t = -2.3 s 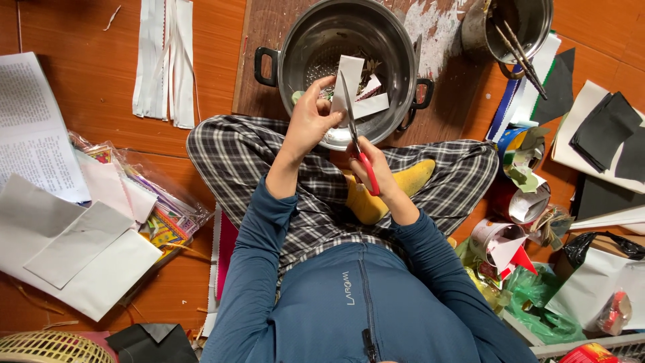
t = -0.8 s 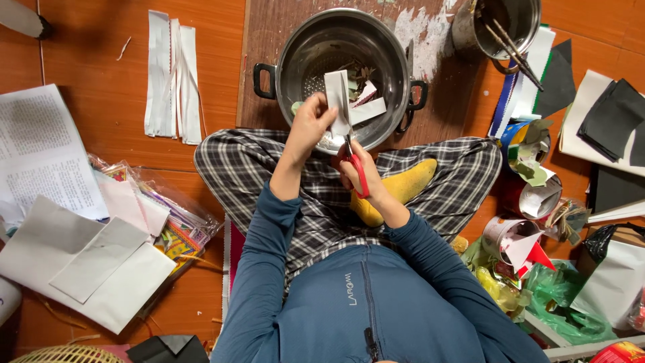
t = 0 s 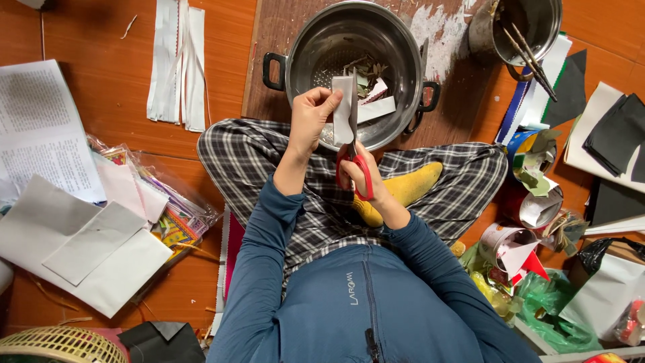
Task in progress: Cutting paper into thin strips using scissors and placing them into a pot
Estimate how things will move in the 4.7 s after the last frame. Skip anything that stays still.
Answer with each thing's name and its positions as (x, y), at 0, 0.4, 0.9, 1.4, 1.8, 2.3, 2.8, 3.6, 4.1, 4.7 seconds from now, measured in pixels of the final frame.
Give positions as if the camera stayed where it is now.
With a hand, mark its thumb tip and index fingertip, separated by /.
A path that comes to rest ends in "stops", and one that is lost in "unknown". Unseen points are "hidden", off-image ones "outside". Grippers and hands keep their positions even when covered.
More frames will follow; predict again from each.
red-handled scissors: (354, 143) (352, 145) (357, 140) (364, 133) (364, 138) (370, 141) (371, 141) (356, 134) stops
folded white paper piece: (344, 107) (342, 108) (348, 117) (359, 126) (360, 131) (334, 134) (333, 126) (342, 117) (341, 124) (345, 121)
left hand: (345, 91)/(341, 102) (345, 96)/(339, 85) (352, 101)/(347, 89) (357, 110)/(353, 98) (358, 112)/(353, 104) (352, 120)/(355, 113) (342, 121)/(343, 117) (348, 103)/(345, 98) (348, 104)/(345, 99) (350, 111)/(350, 104)
right hand: (342, 158)/(337, 154) (342, 161)/(338, 155) (350, 158)/(345, 153) (350, 157)/(346, 144) (352, 156)/(348, 149) (365, 159)/(364, 151) (369, 159)/(368, 148) (348, 146)/(343, 143) (350, 157)/(345, 149) (350, 154)/(347, 143)

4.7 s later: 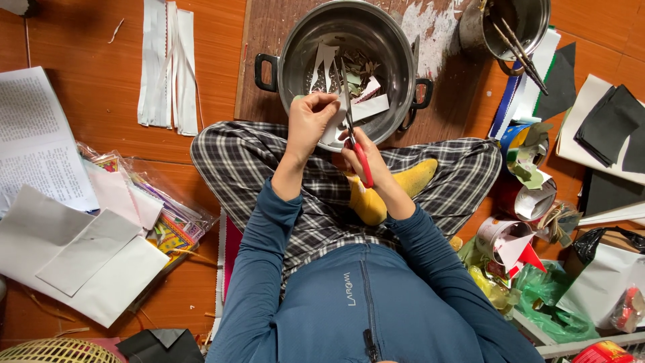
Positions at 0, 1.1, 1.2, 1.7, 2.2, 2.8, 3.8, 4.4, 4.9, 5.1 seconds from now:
folded white paper piece: (337, 116) (336, 115) (336, 115) (338, 112) (337, 112) (338, 103) (337, 102) (337, 109) (337, 108) (337, 100)
left hand: (342, 105)/(341, 98) (340, 97)/(338, 92) (340, 96)/(338, 91) (342, 99)/(338, 94) (342, 102)/(340, 96) (342, 101)/(337, 90) (339, 103)/(335, 87) (339, 107)/(335, 83) (340, 104)/(331, 80) (338, 100)/(327, 78)

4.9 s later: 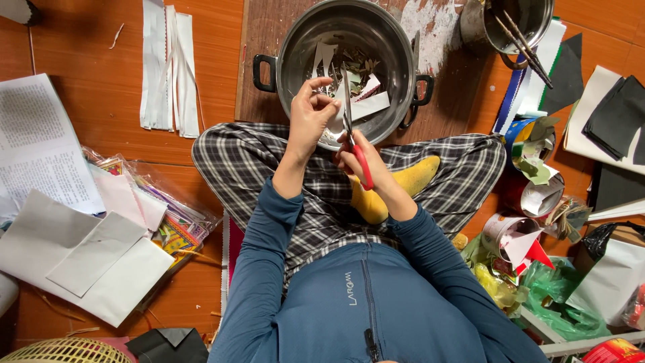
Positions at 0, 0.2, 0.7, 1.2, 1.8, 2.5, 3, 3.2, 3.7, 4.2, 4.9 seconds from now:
red-handled scissors: (350, 131) (354, 129) (349, 127) (349, 129) (349, 129) (356, 124) (348, 134) (348, 134) (371, 100) (361, 81) (362, 73)
folded white paper piece: (339, 108) (338, 99) (340, 104) (338, 103) (336, 107) (345, 101) (339, 86) (336, 85) (349, 80) (345, 41) (344, 50)
left hand: (341, 103)/(331, 80) (339, 100)/(328, 78) (340, 102)/(331, 81) (339, 104)/(328, 82) (338, 107)/(329, 83) (338, 109)/(335, 107) (333, 101)/(331, 105) (331, 100)/(329, 103) (339, 98)/(338, 100) (348, 74)/(347, 73) (339, 69)/(334, 68)
right hand: (342, 152)/(338, 140) (344, 148)/(341, 139) (342, 149)/(339, 138) (341, 151)/(334, 140) (341, 151)/(336, 139) (345, 148)/(340, 137) (339, 152)/(336, 140) (339, 150)/(336, 140) (347, 111)/(365, 91) (349, 88)/(369, 72) (342, 87)/(361, 69)

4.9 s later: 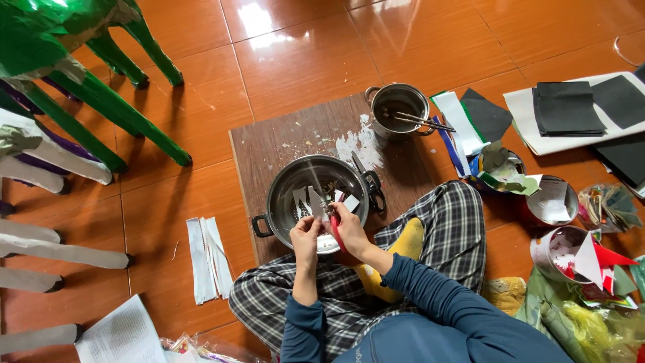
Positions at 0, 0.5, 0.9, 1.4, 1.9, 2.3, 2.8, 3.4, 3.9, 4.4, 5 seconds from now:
red-handled scissors: (328, 209) (320, 216) (306, 235) (298, 236) stops
folded white paper piece: (315, 205) (285, 207) (261, 211) (269, 209) (270, 209) (268, 210) (272, 209) stops
left hand: (319, 216)/(318, 217) (290, 220)/(291, 227) (269, 223)/(270, 228) (276, 221)/(277, 226) (276, 222)/(276, 226) (275, 222)/(274, 227) (279, 226)/(278, 228) (275, 218)/(275, 222) (280, 219)/(280, 222) (275, 221)/(274, 225) (280, 223)/(277, 226)
right hand: (322, 224)/(326, 207) (317, 229)/(315, 224) (308, 244)/(301, 246) (300, 248)/(294, 245) (301, 253)/(297, 249) (300, 253)/(293, 251) stops

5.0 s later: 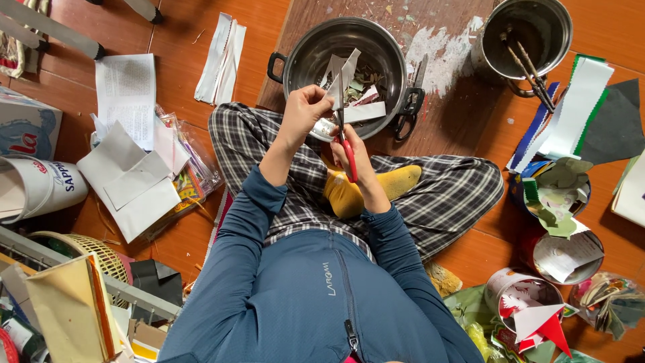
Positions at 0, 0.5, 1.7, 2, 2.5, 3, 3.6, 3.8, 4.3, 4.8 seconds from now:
left hand: (337, 100)/(332, 102) (338, 97)/(336, 97) (338, 99)/(337, 101) (338, 102)/(337, 102) (335, 95)/(335, 100) (330, 90)/(332, 87) (334, 98)/(336, 100) (336, 98)/(338, 101) stops

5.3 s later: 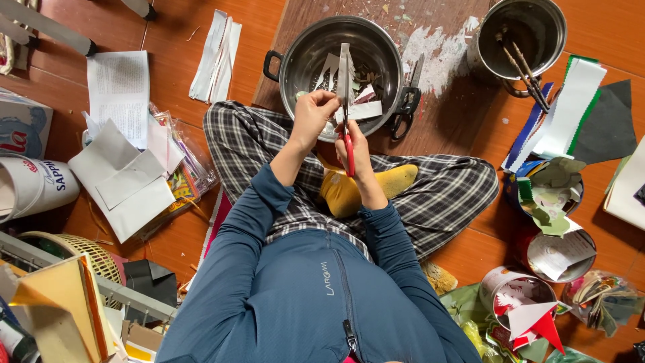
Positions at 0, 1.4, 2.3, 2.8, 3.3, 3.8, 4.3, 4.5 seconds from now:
red-handled scissors: (346, 122) (345, 122) (344, 124) (360, 124) (387, 73) (375, 96) (372, 90) (361, 94)
folded white paper piece: (345, 76) (347, 75) (346, 78) (350, 51) (366, 74) (362, 80) (320, 54) (320, 58)
left hand: (343, 100)/(343, 99) (345, 97)/(343, 97) (342, 98)/(339, 98) (345, 72)/(341, 67) (357, 94)/(356, 94) (368, 104)/(364, 96) (315, 53)/(311, 53) (316, 57)/(311, 59)
right hand: (339, 140)/(336, 129) (335, 139)/(333, 128) (333, 142)/(331, 129) (345, 133)/(351, 115) (365, 98)/(378, 69) (362, 114)/(368, 82) (355, 109)/(362, 82) (348, 111)/(348, 88)

